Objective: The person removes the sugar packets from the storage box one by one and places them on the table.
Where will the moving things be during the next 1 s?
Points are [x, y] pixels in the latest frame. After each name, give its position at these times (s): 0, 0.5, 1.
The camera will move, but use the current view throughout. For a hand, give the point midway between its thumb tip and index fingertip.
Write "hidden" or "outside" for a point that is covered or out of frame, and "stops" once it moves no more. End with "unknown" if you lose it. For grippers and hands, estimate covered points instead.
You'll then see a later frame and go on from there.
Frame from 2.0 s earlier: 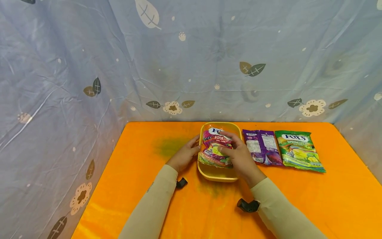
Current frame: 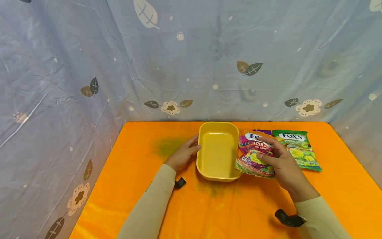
orange and pink Fox's Fruits candy packet: [255, 154] [266, 159] [269, 167]
right hand: [261, 145] [271, 151] [274, 158]

